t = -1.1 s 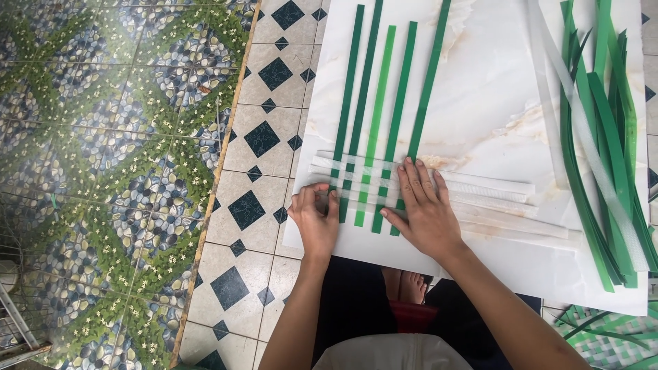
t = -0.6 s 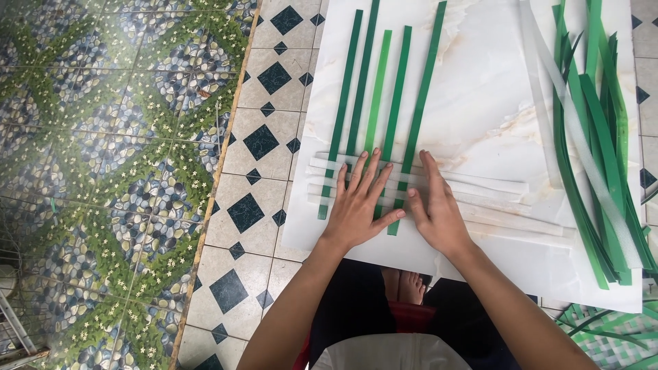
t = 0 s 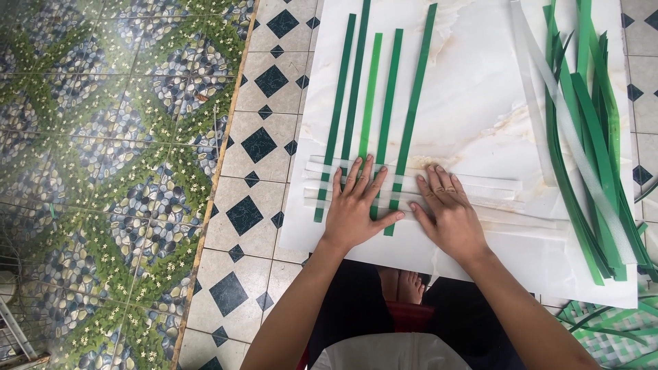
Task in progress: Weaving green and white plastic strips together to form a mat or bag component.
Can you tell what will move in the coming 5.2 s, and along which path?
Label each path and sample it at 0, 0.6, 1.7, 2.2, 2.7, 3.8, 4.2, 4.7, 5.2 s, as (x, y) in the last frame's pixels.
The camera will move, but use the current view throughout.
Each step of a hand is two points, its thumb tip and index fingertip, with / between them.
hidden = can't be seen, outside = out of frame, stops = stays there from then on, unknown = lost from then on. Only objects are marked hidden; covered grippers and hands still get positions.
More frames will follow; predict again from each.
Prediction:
dark green plastic strip: (607, 173) (607, 173) (607, 173) (607, 173) (607, 173) (607, 173) (607, 173) (631, 184) (605, 156)
bunch of loose green and white strips: (583, 147) (583, 147) (583, 147) (583, 147) (583, 147) (587, 143) (576, 141) (575, 141) (569, 134)
left hand: (406, 217)/(388, 169) (402, 225)/(391, 174) (389, 230)/(375, 193) (386, 230)/(378, 204) (382, 226)/(369, 202) (381, 227)/(361, 202) stops
right hand: (410, 204)/(417, 177) (396, 214)/(407, 161) (431, 224)/(434, 190) (435, 230)/(438, 197) (434, 240)/(436, 215) (618, 209)/(633, 200) (579, 213)/(599, 203) (616, 188)/(632, 178) (535, 175)/(610, 148)

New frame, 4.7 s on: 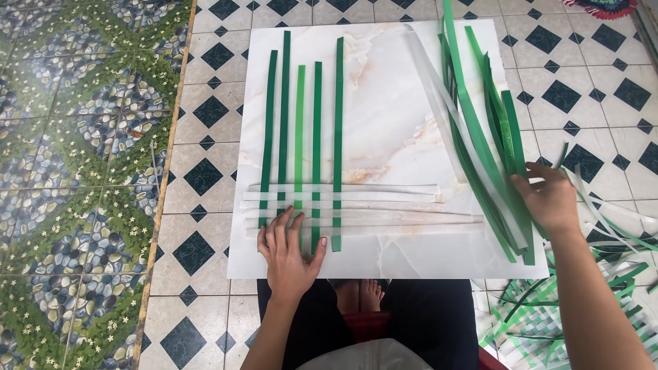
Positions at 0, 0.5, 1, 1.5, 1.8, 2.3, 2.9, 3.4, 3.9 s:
dark green plastic strip: (520, 173) (496, 149) (501, 145) (505, 152) (525, 146) (442, 155) (357, 160) (490, 88) hidden
right hand: (515, 177)/(526, 168) (452, 174)/(504, 145) (484, 138)/(504, 152) (499, 149)/(506, 152) (520, 135)/(522, 144) (446, 155)/(439, 157) (369, 158)/(368, 158) (507, 96)/(505, 94) (512, 134)/(509, 126)

